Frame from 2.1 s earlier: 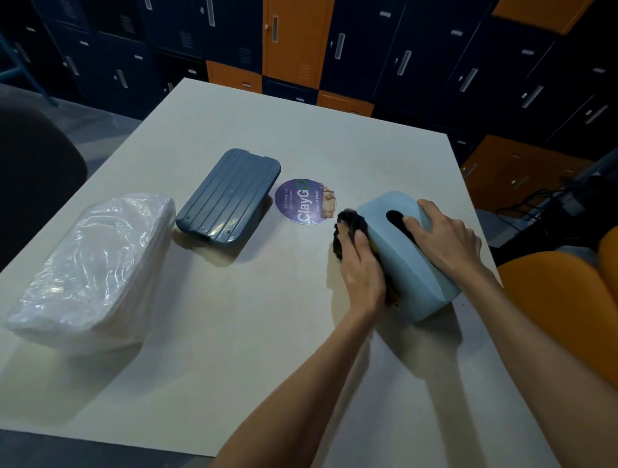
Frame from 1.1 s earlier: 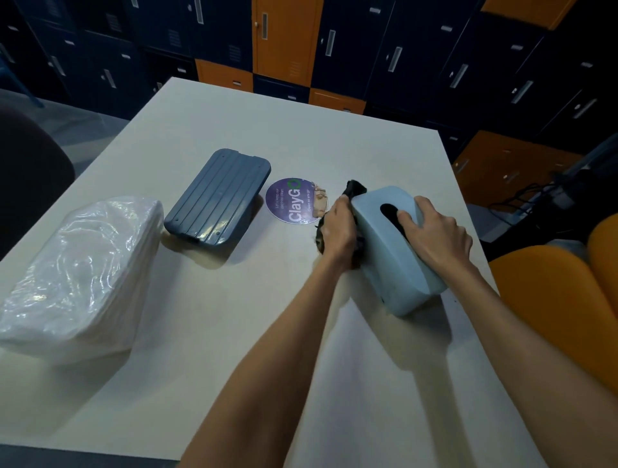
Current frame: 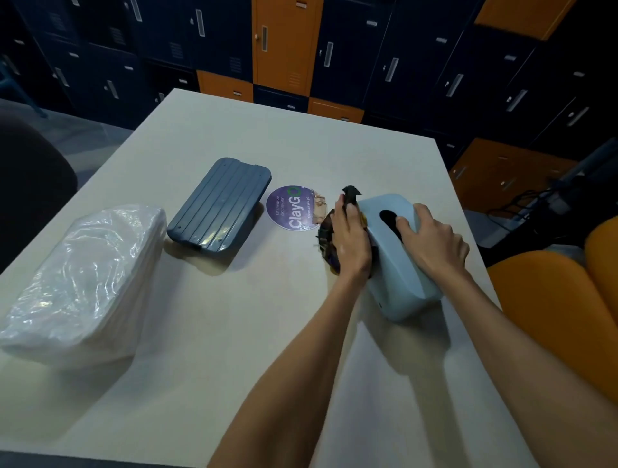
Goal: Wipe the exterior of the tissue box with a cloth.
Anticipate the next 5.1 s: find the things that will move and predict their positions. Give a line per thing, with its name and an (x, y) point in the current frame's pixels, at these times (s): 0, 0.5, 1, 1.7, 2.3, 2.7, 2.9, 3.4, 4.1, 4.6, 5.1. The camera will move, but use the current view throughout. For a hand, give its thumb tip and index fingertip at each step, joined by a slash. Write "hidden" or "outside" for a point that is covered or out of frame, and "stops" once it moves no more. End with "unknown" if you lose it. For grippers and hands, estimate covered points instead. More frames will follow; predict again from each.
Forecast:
dark green and yellow cloth: (340, 232) (344, 238) (347, 236) (335, 251) (353, 255) (345, 289) (332, 253) (369, 263) (366, 263) (324, 256) (367, 220)
left hand: (350, 204)/(342, 195) (350, 214)/(344, 209) (352, 214)/(358, 218) (324, 219)/(343, 235) (367, 233)/(370, 229) (337, 262)/(354, 282) (322, 229)/(335, 234) (366, 239)/(368, 235) (359, 240)/(375, 248) (317, 227)/(331, 228) (370, 205)/(363, 202)
right hand: (405, 216)/(418, 212) (408, 216)/(421, 216) (416, 217)/(431, 216) (404, 221)/(412, 199) (415, 219)/(423, 199) (413, 218)/(420, 200) (413, 219)/(419, 199) (410, 219)/(415, 200) stops

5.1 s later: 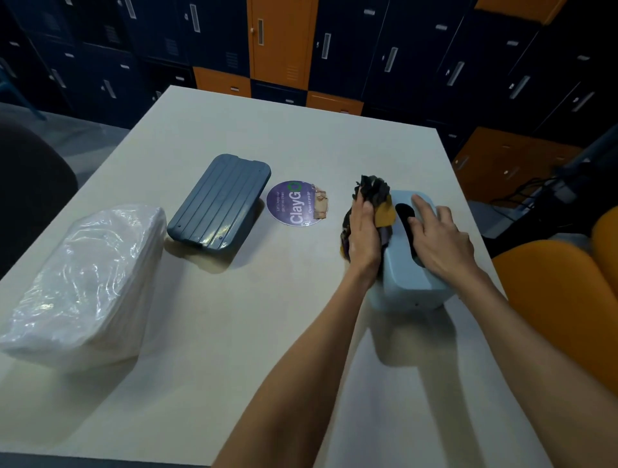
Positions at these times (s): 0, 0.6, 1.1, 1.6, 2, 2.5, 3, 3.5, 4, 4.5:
light blue tissue box: (409, 251) (407, 251) (407, 252) (406, 250) (405, 249) (400, 247) (382, 250) (395, 238) (402, 240) (401, 239)
dark green and yellow cloth: (369, 214) (368, 210) (367, 218) (372, 223) (380, 280) (297, 280) (300, 260) (330, 237) (335, 231) (340, 241)
left hand: (372, 198)/(365, 195) (371, 194)/(367, 187) (366, 207)/(362, 195) (381, 203)/(375, 197) (380, 274)/(374, 248) (288, 261)/(288, 236) (289, 232)/(293, 219) (324, 218)/(323, 206) (332, 214)/(329, 202) (336, 219)/(339, 208)
right hand: (412, 214)/(417, 193) (412, 213)/(416, 193) (413, 214)/(418, 194) (414, 214)/(421, 193) (419, 212)/(425, 194) (422, 216)/(455, 194) (363, 225)/(357, 198) (379, 209)/(378, 188) (381, 211)/(383, 192) (382, 209)/(386, 192)

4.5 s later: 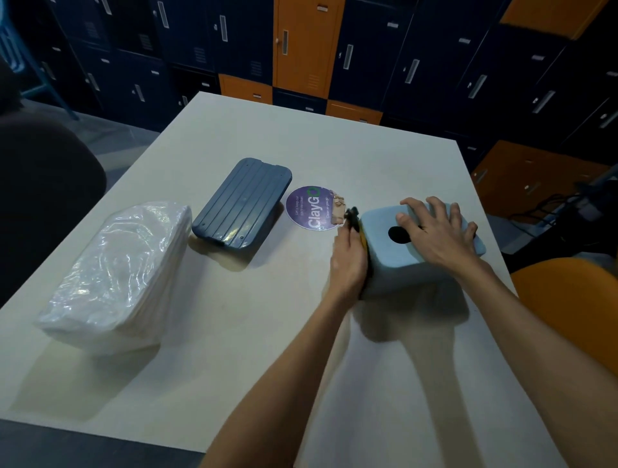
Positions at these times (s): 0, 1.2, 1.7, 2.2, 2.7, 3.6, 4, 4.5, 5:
dark green and yellow cloth: (357, 246) (353, 248) (351, 246) (367, 285) (370, 269) (372, 247) (341, 273) (324, 251) (349, 240)
left hand: (355, 225)/(358, 214) (359, 236)/(351, 228) (356, 224)/(358, 239) (376, 274)/(373, 267) (393, 275)/(372, 251) (384, 244)/(369, 220) (320, 250)/(341, 251) (313, 217)/(333, 236) (360, 233)/(351, 225)
right hand: (401, 218)/(405, 201) (406, 215)/(410, 202) (408, 214)/(413, 201) (408, 215)/(412, 202) (411, 213)/(417, 202) (413, 211)/(417, 202) (412, 212)/(420, 200) (414, 210)/(425, 198) (406, 205)/(421, 203)

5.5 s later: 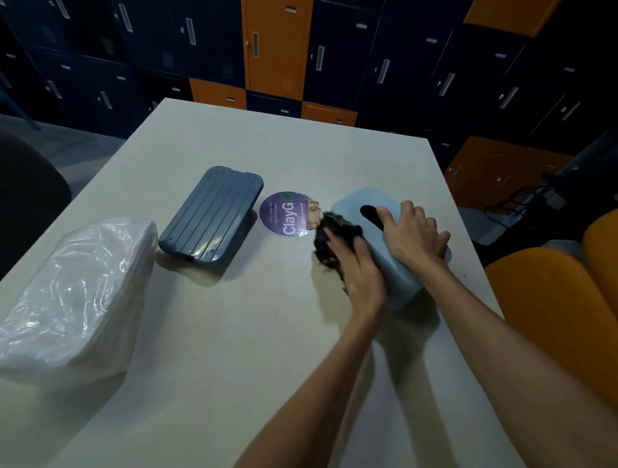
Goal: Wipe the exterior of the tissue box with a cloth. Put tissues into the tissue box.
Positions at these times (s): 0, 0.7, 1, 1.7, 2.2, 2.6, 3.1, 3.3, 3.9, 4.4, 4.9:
light blue tissue box: (388, 246) (383, 245) (382, 247) (404, 261) (394, 254) (394, 251) (405, 219) (380, 207) (346, 230) (351, 250) (348, 250)
dark green and yellow cloth: (337, 246) (367, 279) (390, 309) (484, 330) (466, 351) (442, 356) (440, 351) stops
left hand: (354, 237)/(330, 226) (387, 279)/(360, 254) (413, 320)/(388, 278) (481, 277)/(486, 284) (427, 230)/(414, 245) (438, 278)/(409, 236) (401, 202)/(384, 181) (344, 176)/(343, 191) (282, 223)/(292, 234) (292, 211)/(292, 216) (200, 197)/(173, 172)
right hand: (384, 207)/(403, 210) (387, 205)/(413, 209) (388, 205)/(416, 210) (510, 258)/(470, 249) (460, 293)/(457, 296) (440, 294)/(447, 288) (455, 261)/(451, 244) (434, 235)/(435, 229) (411, 228)/(401, 240) (411, 235)/(410, 248) (332, 179)/(330, 167)

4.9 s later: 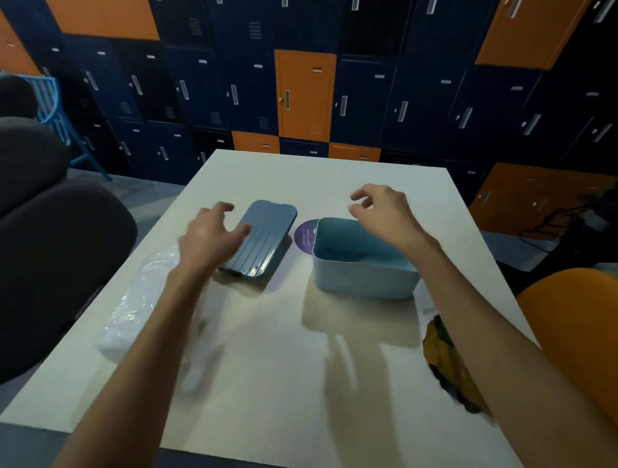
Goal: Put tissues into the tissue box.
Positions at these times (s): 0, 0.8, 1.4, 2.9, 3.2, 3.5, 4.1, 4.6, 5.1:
clear plastic pack of tissues: (145, 307) (180, 325) (280, 261) (289, 284) (290, 281) (293, 282) (222, 305) (215, 321) (212, 319)
left hand: (250, 222)/(230, 204) (226, 320)/(197, 252) (298, 292)/(254, 204) (269, 291)/(247, 249) (319, 300)/(252, 195) (323, 324)/(254, 244) (239, 340)/(241, 246) (273, 351)/(267, 254) (272, 342)/(260, 265)
right hand: (354, 203)/(353, 195) (235, 257)/(234, 277) (294, 214)/(293, 237) (291, 278)/(330, 209) (285, 281)/(326, 214) (282, 311)/(319, 250) (308, 312)/(308, 275) (281, 288)/(288, 287) (271, 295)/(285, 297)

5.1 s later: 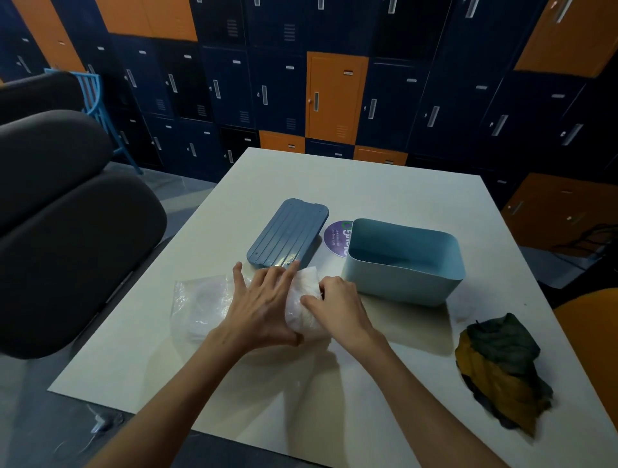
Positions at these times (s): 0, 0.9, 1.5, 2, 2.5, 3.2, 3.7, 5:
clear plastic pack of tissues: (246, 311) (218, 306) (194, 304) (203, 298) stops
stack of white tissues: (307, 297) (301, 291) (340, 294) (383, 318) (382, 315) (413, 246) (401, 256) (412, 261)
left hand: (303, 338)/(294, 262) (273, 333)/(270, 255) (299, 322)/(293, 233) (352, 316)/(350, 295) (341, 310)/(341, 294) (368, 239)/(363, 227) (367, 252)/(355, 240) (310, 246)/(299, 224)
right hand: (305, 292)/(317, 295) (321, 284)/(325, 286) (368, 295)/(367, 280) (419, 340)/(424, 314) (423, 330)/(425, 313) (453, 247)/(459, 249) (439, 270)/(443, 263) (336, 247)/(328, 248)

